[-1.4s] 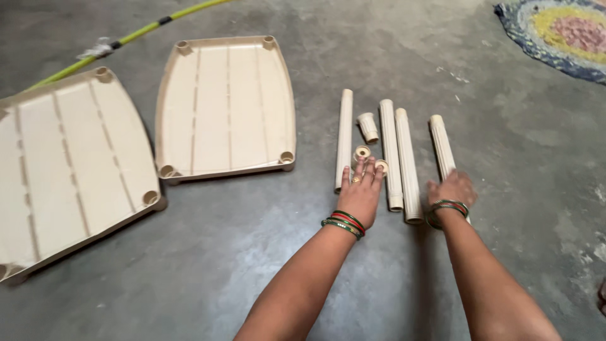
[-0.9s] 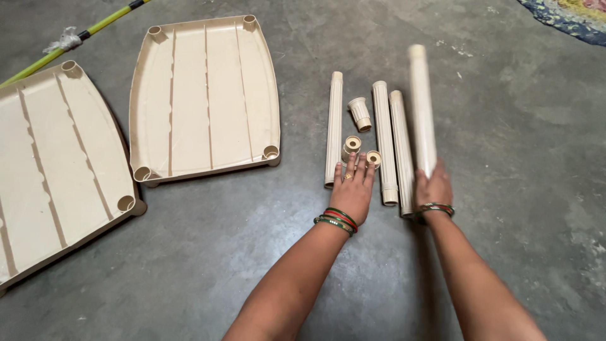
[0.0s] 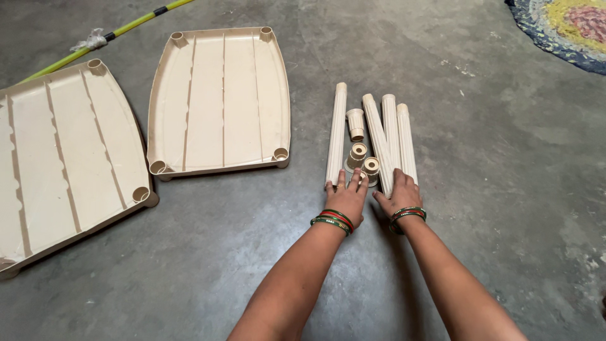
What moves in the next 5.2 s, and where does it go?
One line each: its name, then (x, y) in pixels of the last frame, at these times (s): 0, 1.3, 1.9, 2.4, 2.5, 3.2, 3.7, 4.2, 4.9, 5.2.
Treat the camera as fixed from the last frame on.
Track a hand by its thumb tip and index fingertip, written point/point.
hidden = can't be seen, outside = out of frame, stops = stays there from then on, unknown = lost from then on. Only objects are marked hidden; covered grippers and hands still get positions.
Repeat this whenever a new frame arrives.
long ribbed beige plastic tube: (378, 144) (377, 164) stops
left hand: (360, 218)/(365, 177) (228, 205)/(228, 171) (135, 232)/(126, 203) (86, 261)/(78, 234) (77, 265)/(69, 239) (79, 336)/(36, 272) (118, 315)/(87, 260) (156, 290)/(146, 239) (172, 246)/(162, 212) (174, 245)/(164, 213)
right hand: (375, 196)/(399, 169) (261, 199)/(269, 145) (179, 234)/(169, 183) (117, 257)/(100, 207) (103, 265)/(87, 215) (70, 301)/(32, 264) (121, 287)/(97, 245) (208, 247)/(195, 219) (211, 234)/(212, 195) (212, 215)/(212, 177)

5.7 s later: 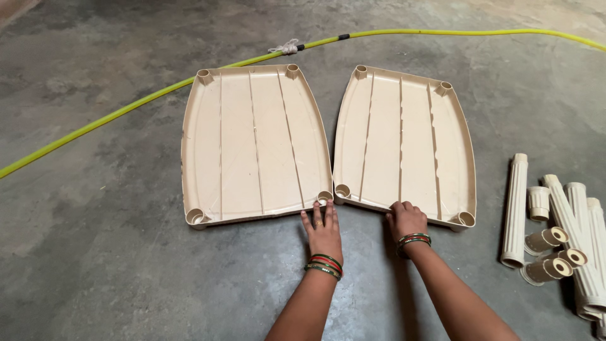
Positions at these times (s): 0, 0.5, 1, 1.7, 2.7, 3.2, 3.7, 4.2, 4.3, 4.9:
beige plastic shelf tray: (257, 144) (253, 139) (241, 158) (250, 90) (298, 174) (263, 175) (231, 170) (222, 177) stops
beige plastic shelf tray with yellow stains: (403, 145) (403, 145) (403, 145) (403, 145) (403, 145) (403, 145) (403, 145) (407, 159) (403, 167) (392, 126)
left hand: (333, 273)/(332, 206) (294, 228)/(284, 201) (260, 233)/(258, 232) (300, 179)/(251, 132) (312, 258)/(311, 228) (247, 252)/(254, 226) (308, 251)/(307, 223) (327, 258)/(322, 221) (330, 257)/(323, 220) (334, 249)/(315, 224)
right hand: (388, 215)/(394, 210) (355, 217)/(354, 199) (282, 234)/(286, 233) (293, 185)/(288, 182) (312, 263)/(311, 251) (350, 229)/(360, 219) (317, 246)/(318, 236) (377, 234)/(381, 224) (372, 232)/(377, 229) (467, 164)/(461, 153)

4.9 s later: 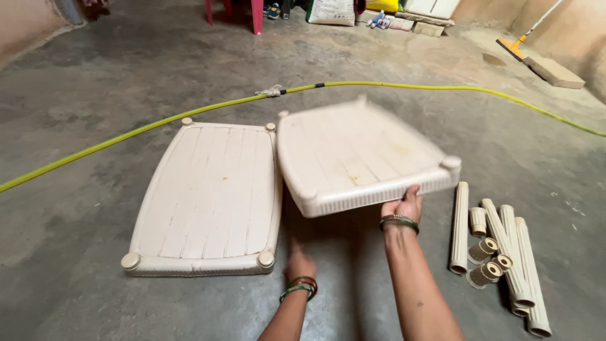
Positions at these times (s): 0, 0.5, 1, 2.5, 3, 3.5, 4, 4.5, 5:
beige plastic shelf tray with yellow stains: (360, 153) (355, 201) (352, 208) (369, 208) stops
short beige plastic foot: (485, 275) (485, 275) (485, 275) (485, 275) (506, 263) (473, 235) (463, 238) (448, 241) (503, 271)
left hand: (312, 261)/(295, 239) (318, 240)/(308, 236) (309, 252)/(301, 253) (450, 286)/(455, 241) (439, 299)/(435, 254) (397, 266)/(401, 249) (389, 251)/(392, 238) (388, 253)/(392, 240) (383, 260)/(391, 248)
right hand: (419, 185)/(416, 177) (391, 252)/(395, 253) (384, 278)/(383, 280) (460, 259)/(456, 246) (503, 259)/(502, 252) (458, 243)/(451, 231) (428, 255)/(446, 222) (422, 256)/(433, 233) (420, 259)/(427, 248)

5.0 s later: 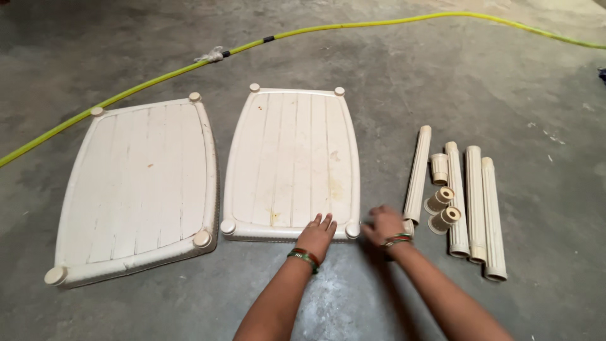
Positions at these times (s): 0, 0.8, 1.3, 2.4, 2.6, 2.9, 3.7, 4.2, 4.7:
beige plastic shelf tray with yellow stains: (294, 162) (311, 157) (312, 107) (267, 113) (287, 130) (292, 146) stops
short beige plastic foot: (406, 227) (406, 227) (406, 227) (406, 227) (406, 227) (406, 227) (404, 229) (403, 230) (395, 219)
left hand: (324, 233)/(333, 219) (324, 222)/(328, 203) (323, 172)/(321, 146) (304, 150)/(248, 143) (297, 170)/(246, 159) (315, 215)/(313, 200) (360, 242)/(365, 219) (381, 251)/(389, 231) (371, 234)/(374, 216)
right hand: (362, 227)/(372, 213) (376, 185)/(381, 184) (356, 118)/(392, 87) (317, 174)/(315, 163) (323, 183)/(318, 172) (331, 207)/(321, 201) (368, 226)/(366, 198) (412, 231)/(397, 219) (391, 230)/(388, 209)

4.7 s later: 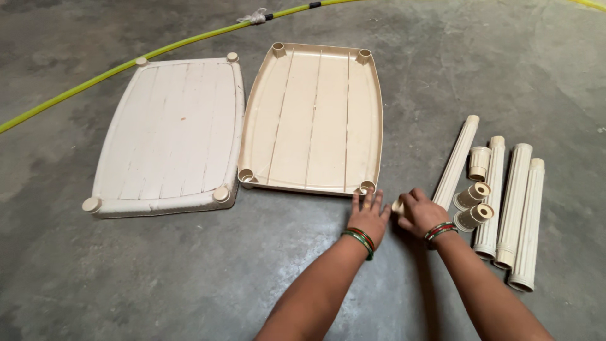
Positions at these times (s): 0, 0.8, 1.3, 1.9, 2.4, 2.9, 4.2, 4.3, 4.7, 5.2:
short beige plastic foot: (403, 207) (389, 200) (377, 184) (326, 189) (315, 188) (316, 187) (310, 181) (310, 177) hidden hidden
left hand: (381, 221)/(388, 203) (335, 215)/(341, 181) (340, 246)/(355, 197) (331, 247)/(347, 200) (329, 250)/(348, 203) (329, 255)/(347, 201) (330, 245)/(353, 193) (333, 246)/(354, 193) (337, 245)/(354, 192) (341, 230)/(356, 197)
right hand: (403, 220)/(404, 198) (388, 212)/(399, 192) (396, 199)/(391, 176) (372, 206)/(369, 183) (356, 201)/(375, 186) (365, 206)/(364, 189) (369, 199)/(366, 186) (368, 195)/(366, 181) (363, 184)/(370, 174) (375, 197)/(383, 186)

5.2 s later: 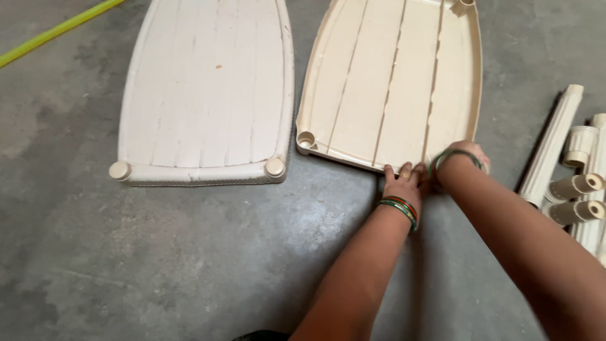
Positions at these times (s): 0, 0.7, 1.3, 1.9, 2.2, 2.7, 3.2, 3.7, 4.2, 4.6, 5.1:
beige plastic shelf tray with yellow stains: (393, 81) (393, 81) (393, 81) (393, 81) (406, 83) (405, 85) (347, 9) outside outside outside outside
short beige plastic foot: hidden (483, 168) (452, 181) (457, 174) (469, 175) (467, 163) (448, 52) hidden outside hidden hidden
left hand: (411, 215)/(430, 178) (417, 230)/(433, 177) (415, 239)/(427, 184) (431, 218)/(430, 168) (433, 201)/(436, 179) (434, 192)/(434, 172) (380, 55)/(298, 16) outside outside outside outside
right hand: (449, 178)/(458, 165) (460, 191)/(466, 179) (445, 189)/(449, 166) (443, 184)/(453, 161) (451, 178)/(470, 163) (444, 162)/(474, 153) (426, 45)/(454, 30) unknown

